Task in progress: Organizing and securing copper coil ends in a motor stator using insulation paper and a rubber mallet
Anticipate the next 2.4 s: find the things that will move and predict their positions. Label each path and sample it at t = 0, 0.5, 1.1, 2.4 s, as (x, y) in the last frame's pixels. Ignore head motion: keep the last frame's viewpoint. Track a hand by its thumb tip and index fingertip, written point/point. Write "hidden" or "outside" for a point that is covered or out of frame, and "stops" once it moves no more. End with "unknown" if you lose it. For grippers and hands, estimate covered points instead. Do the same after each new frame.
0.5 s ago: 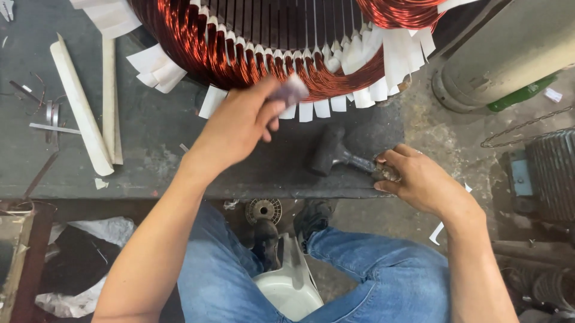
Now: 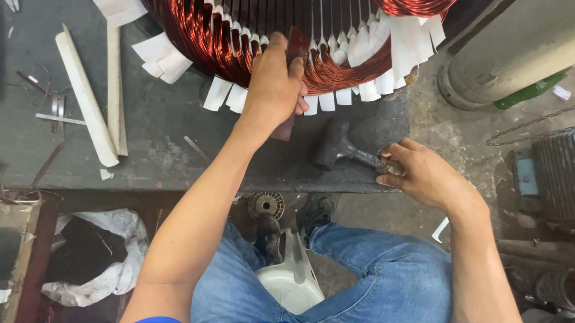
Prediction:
flat reddish-brown stick: (290, 83) (304, 85) (308, 82) (306, 76)
left hand: (296, 59)/(296, 54) (305, 75)/(304, 52) (313, 77)/(313, 50) (310, 30)/(311, 42)

